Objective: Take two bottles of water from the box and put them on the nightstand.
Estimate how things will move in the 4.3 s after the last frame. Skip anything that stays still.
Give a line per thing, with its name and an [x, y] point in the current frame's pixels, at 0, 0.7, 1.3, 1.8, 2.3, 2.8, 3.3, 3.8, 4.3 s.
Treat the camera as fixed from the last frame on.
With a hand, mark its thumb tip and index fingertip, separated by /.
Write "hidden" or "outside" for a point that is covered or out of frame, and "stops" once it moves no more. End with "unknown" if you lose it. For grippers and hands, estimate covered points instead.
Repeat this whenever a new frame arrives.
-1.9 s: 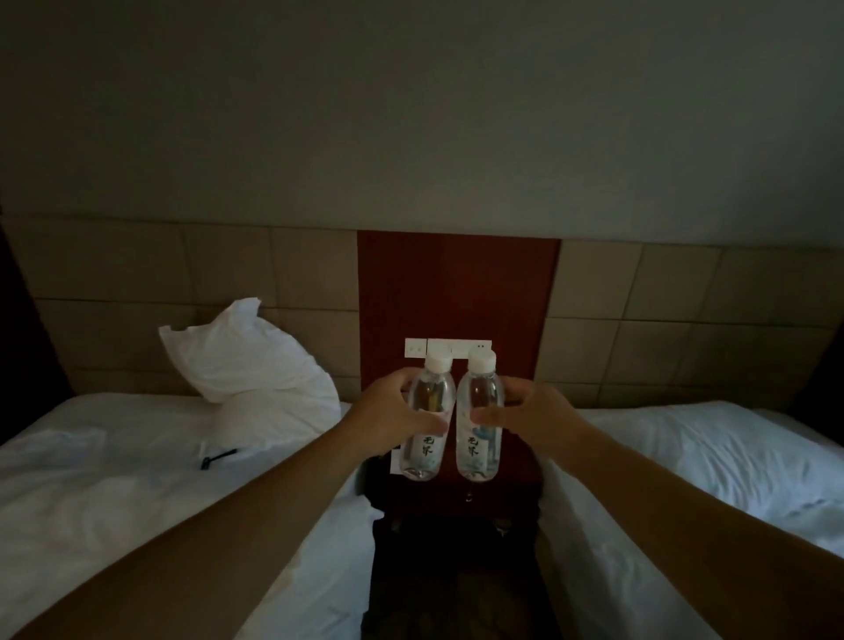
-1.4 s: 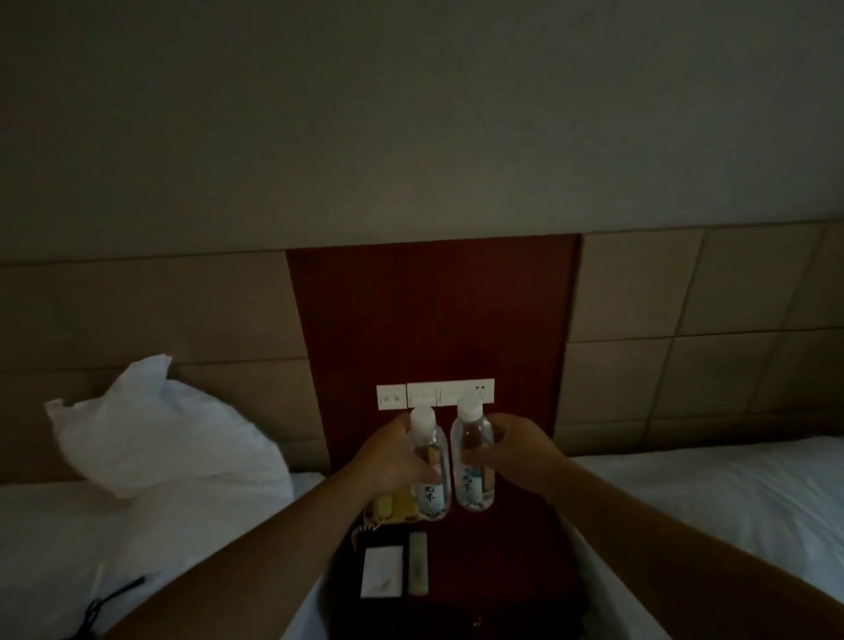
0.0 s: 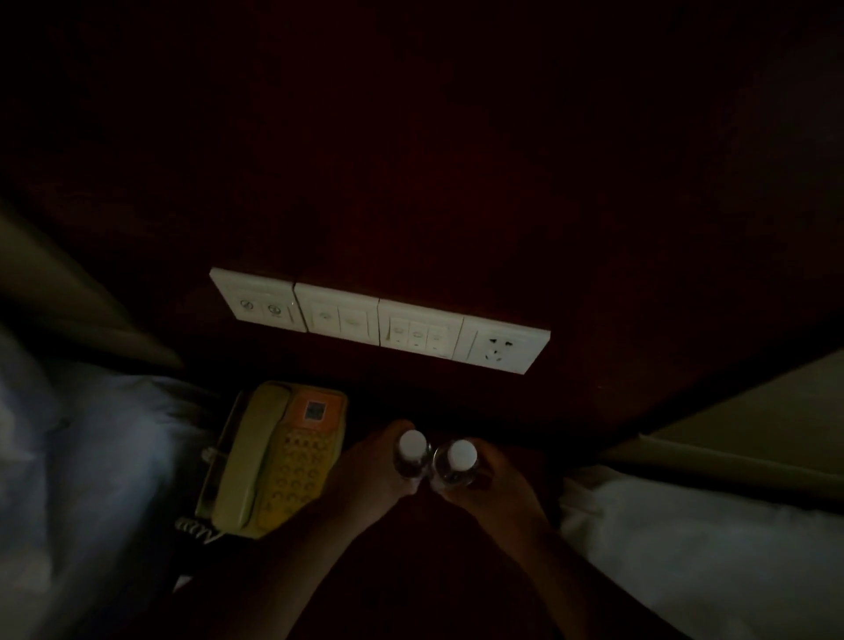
clear water bottle with white cap: [411, 457] outside hidden hidden hidden hidden hidden hidden hidden
clear water bottle with white cap: [456, 467] outside hidden hidden hidden hidden hidden hidden hidden
left hand: [424, 480]/[420, 435] outside/[11, 409] unknown
right hand: [437, 490]/[451, 446] [94, 283]/[24, 304] unknown

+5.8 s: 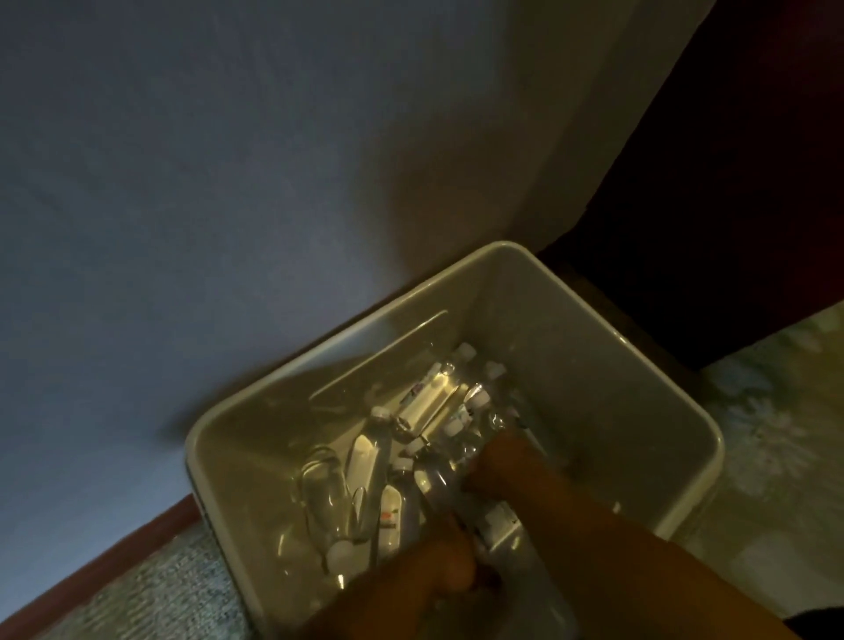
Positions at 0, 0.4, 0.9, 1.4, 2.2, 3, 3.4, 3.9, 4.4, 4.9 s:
clear water bottle with white cap: [443, 491] [444, 511] [454, 375] hidden hidden hidden hidden hidden hidden hidden
clear water bottle with white cap: [498, 435] [500, 435] [515, 297] hidden hidden hidden hidden hidden hidden hidden
left hand: [489, 556]/[480, 530] [474, 521]/[462, 488] [465, 284]/[457, 285] unknown
right hand: [459, 478]/[479, 456] [444, 458]/[454, 438] [534, 306]/[489, 307] unknown

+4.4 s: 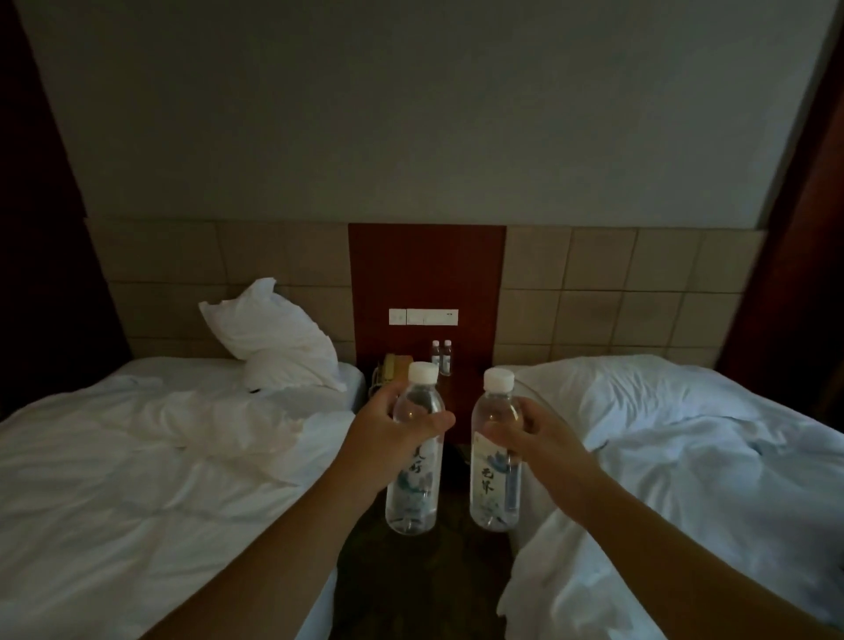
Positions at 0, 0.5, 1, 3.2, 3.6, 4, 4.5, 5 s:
clear water bottle with white cap: [415, 451] [417, 305] [444, 307] [432, 328] hidden hidden hidden hidden
clear water bottle with white cap: [496, 451] [473, 312] [462, 313] [443, 316] hidden hidden hidden hidden
left hand: [452, 413]/[419, 377] [435, 295]/[423, 287] [451, 311]/[442, 303] [380, 321]/[379, 318] [314, 267]/[312, 264] [240, 315]/[242, 304] outside unknown
right hand: [483, 425]/[485, 406] [463, 302]/[471, 293] [463, 313]/[463, 306] [426, 315]/[423, 314] [338, 278]/[336, 276] [227, 320]/[224, 322] outside unknown

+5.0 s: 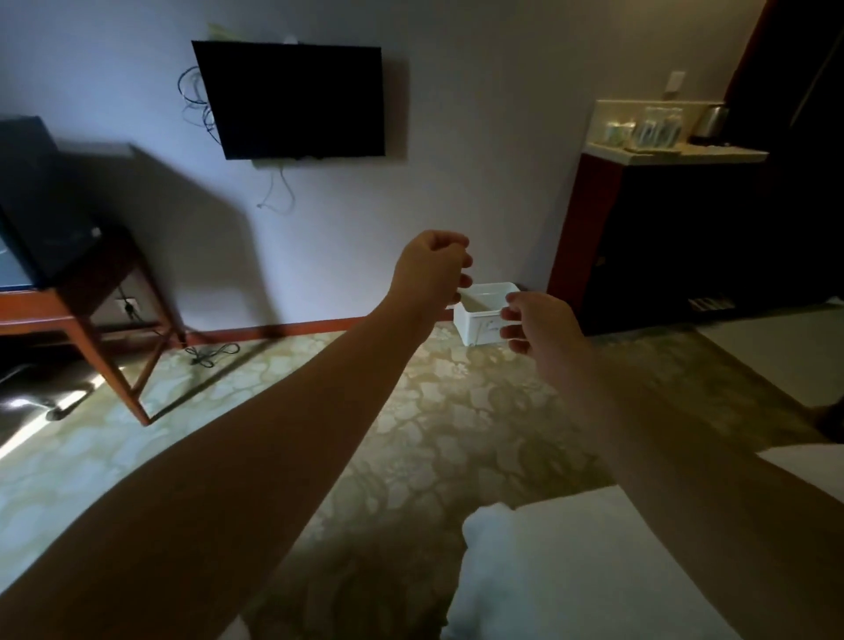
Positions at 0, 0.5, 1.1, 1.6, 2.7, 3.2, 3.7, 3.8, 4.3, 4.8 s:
clear water bottle with white cap: hidden hidden hidden hidden [488, 307] [485, 327] [485, 329] [485, 328] [490, 291] [512, 224]
clear water bottle with white cap: hidden hidden hidden hidden hidden [499, 325] [499, 327] [500, 321] [500, 291] [524, 231]
left hand: [453, 247]/[466, 238] [409, 187]/[416, 182] [458, 173]/[464, 169] [491, 178]/[495, 174] [484, 303]/[486, 306] [488, 325]/[478, 327] [488, 329]/[483, 330] [488, 328]/[484, 330] [492, 288]/[488, 290] [516, 219]/[515, 225]
right hand: [506, 298]/[502, 303] [443, 209]/[439, 213] [484, 189]/[482, 190] [518, 192]/[516, 192] [501, 305]/[500, 307] [491, 325]/[497, 329] [492, 323]/[498, 329] [493, 321]/[496, 323] [492, 289]/[498, 290] [520, 228]/[522, 230]

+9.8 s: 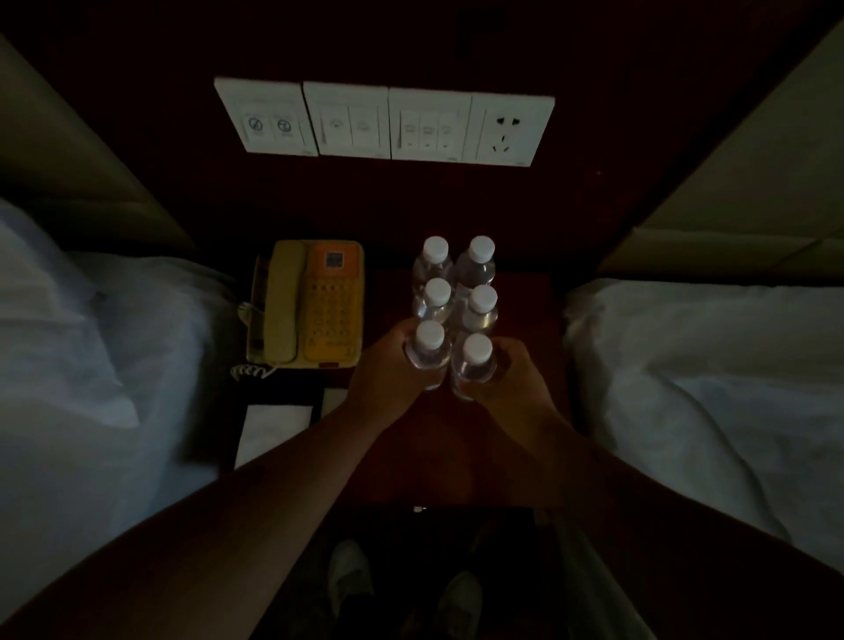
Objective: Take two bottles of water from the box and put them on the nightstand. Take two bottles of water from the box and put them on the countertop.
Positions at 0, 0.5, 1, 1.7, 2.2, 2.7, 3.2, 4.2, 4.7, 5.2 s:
left hand: [449, 369]/[429, 325] [456, 368]/[438, 333] [408, 378]/[390, 323] unknown
right hand: [454, 383]/[474, 352] [461, 379]/[482, 345] [514, 348]/[541, 301] unknown

